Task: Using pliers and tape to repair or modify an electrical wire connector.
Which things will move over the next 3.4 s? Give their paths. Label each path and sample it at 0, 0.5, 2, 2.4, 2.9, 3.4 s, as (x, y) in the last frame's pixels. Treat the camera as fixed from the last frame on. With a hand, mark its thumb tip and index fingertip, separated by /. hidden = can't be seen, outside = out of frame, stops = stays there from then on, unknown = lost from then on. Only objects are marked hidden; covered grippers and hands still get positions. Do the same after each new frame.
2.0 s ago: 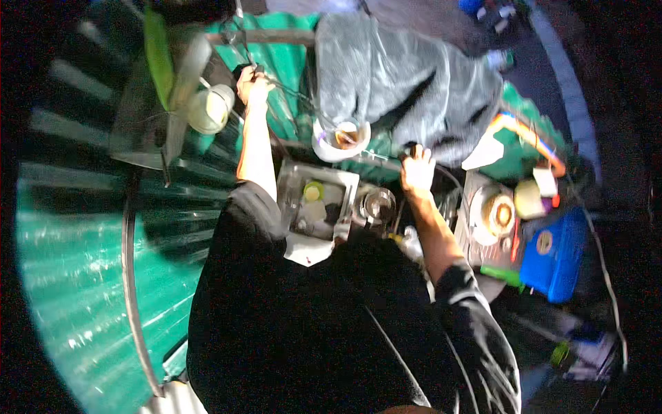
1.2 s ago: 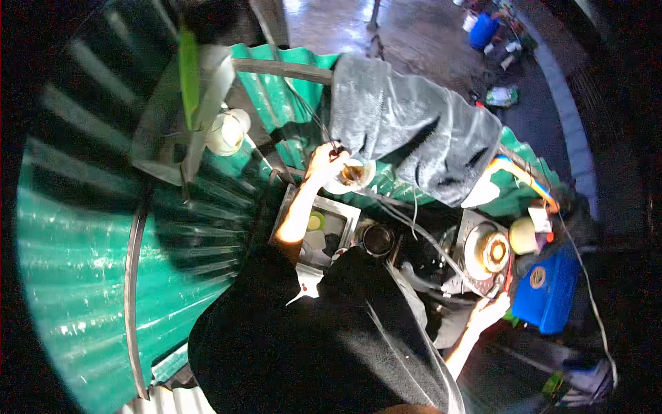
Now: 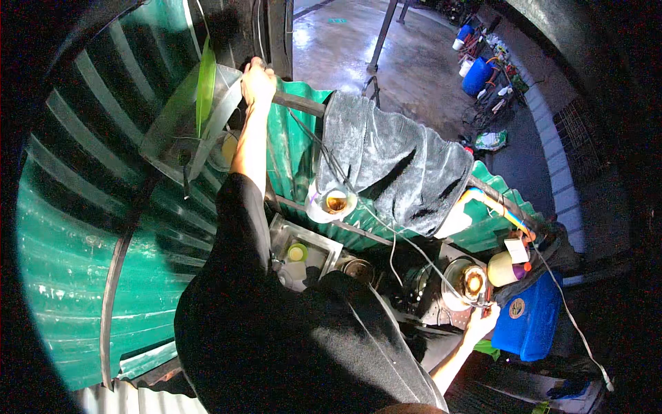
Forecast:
black electrical cable: (398, 234) (399, 246) (446, 254) (437, 261) (470, 228) (426, 199)
left hand: (268, 70)/(261, 63) (233, 78)/(223, 73) (226, 56)/(224, 54) (379, 150)/(387, 140) (410, 152)/(414, 141) (294, 124)/(289, 114)
right hand: (480, 304)/(487, 305) (453, 291)/(468, 283) (467, 272)/(472, 267) (458, 276)/(464, 266) (492, 239)/(494, 232) (480, 224)/(486, 218)

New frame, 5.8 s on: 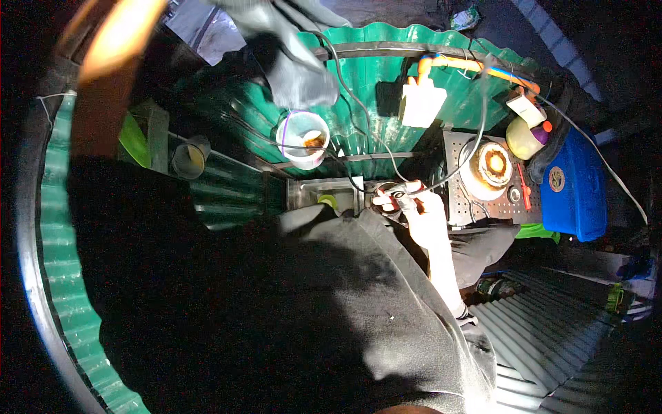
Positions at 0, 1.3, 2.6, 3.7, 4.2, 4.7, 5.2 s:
black electrical cable: (429, 186) (267, 118) (389, 74) (493, 124) (545, 111) (516, 92) (504, 79)
gray towel: hidden (243, 88) (267, 94) (305, 76) (324, 67) (300, 72) (328, 84)
right hand: (404, 195)/(394, 195) (275, 159)/(277, 161) (378, 80)/(371, 75) (591, 155)/(587, 153) (633, 168)/(631, 166) (605, 107)/(600, 97) (599, 120)/(595, 111)

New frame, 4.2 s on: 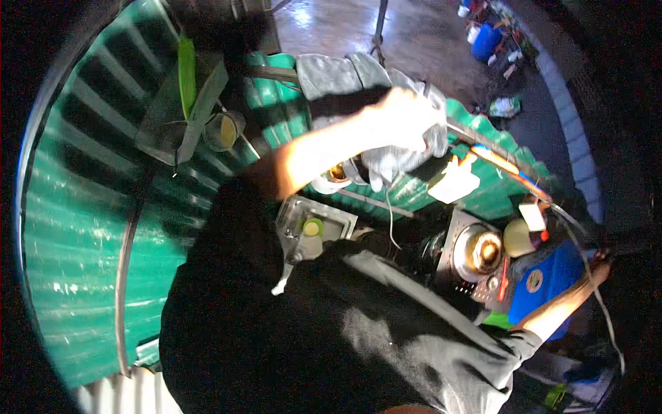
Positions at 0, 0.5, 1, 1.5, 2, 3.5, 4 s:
black electrical cable: (538, 194) (514, 172) (502, 156) (503, 143) (540, 122) (516, 156) (516, 156)
gray towel: (370, 109) (347, 103) (372, 127) (398, 151) stops
left hand: (417, 144)/(437, 121) (333, 154)/(366, 131) (362, 152)/(380, 129) (512, 126)/(520, 117) (538, 120)/(540, 119) (515, 172)/(526, 163) (554, 259)/(569, 245)
right hand: (607, 251)/(605, 250) (593, 197)/(592, 188) (585, 209)/(583, 201) (593, 200)/(596, 195) (571, 178)/(567, 169) (541, 232)/(539, 226) (573, 396)/(578, 393)

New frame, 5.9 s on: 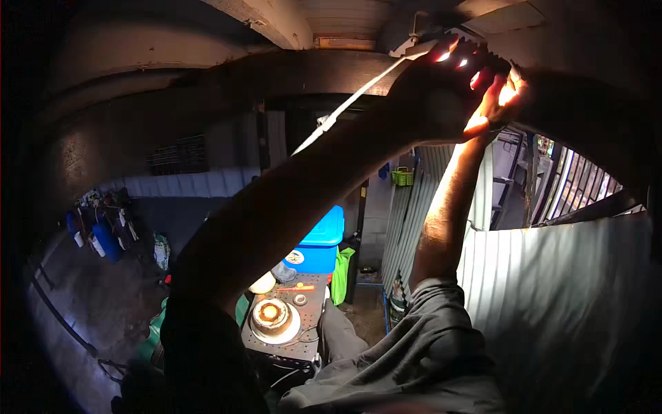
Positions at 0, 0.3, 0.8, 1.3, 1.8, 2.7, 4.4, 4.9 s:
pale yellow plastic jug with red cap: (261, 282) (261, 282) (261, 282) (261, 282) (261, 282) (245, 271) (321, 242) (323, 232)
left hand: (493, 123)/(498, 69) (491, 134)/(502, 86) (330, 336)/(328, 317) (260, 344)/(264, 326) (277, 338)/(273, 327) (216, 283)/(221, 289) (261, 299)/(257, 291) (266, 315)/(266, 304)
right hand: (495, 72)/(507, 68) (498, 84)/(504, 77) (401, 246)/(403, 243) (276, 267)/(277, 268) (239, 216)/(239, 204) (250, 267)/(249, 254) (341, 200)/(341, 191) unknown

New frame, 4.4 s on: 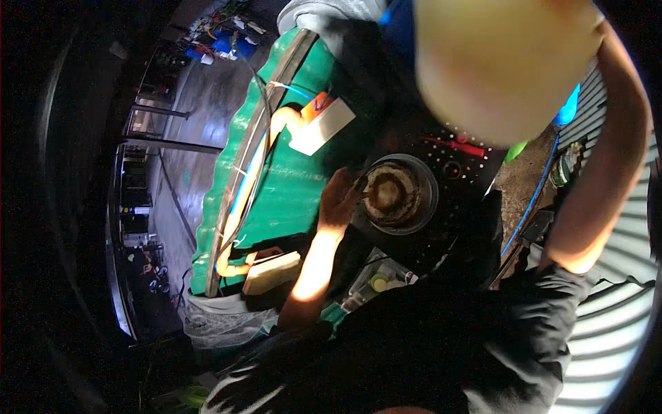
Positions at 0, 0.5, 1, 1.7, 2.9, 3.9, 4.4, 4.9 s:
black electrical cable: (268, 112) (268, 112) (268, 112) (268, 112) (268, 112) (251, 181) (251, 172) (251, 162)
pale yellow plastic jug with red cap: (502, 64) (508, 51) (516, 36) stops
left hand: (358, 187)/(356, 167) (358, 224)/(364, 199) (342, 219)/(347, 203) (306, 130)/(299, 119) (302, 143)/(304, 128) (261, 129)/(236, 114) unknown

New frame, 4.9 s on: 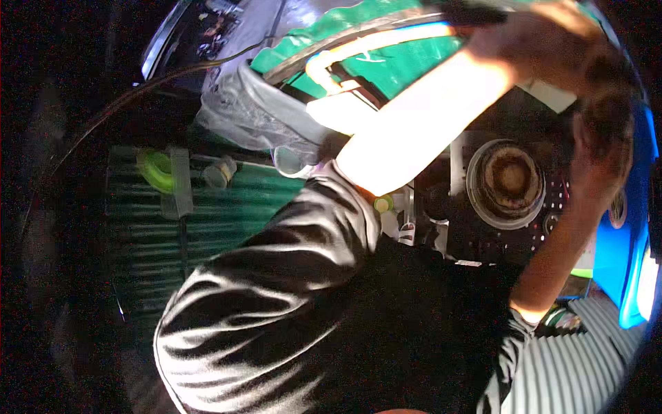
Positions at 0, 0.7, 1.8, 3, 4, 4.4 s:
black electrical cable: (455, 16) (576, 47) (545, 1) (560, 93) (534, 54) (506, 89)
right hand: (585, 118)/(594, 99) (607, 93)/(603, 72) (457, 132)/(458, 124) (546, 115)/(553, 112) (533, 122)/(546, 119) (493, 140)/(520, 127)

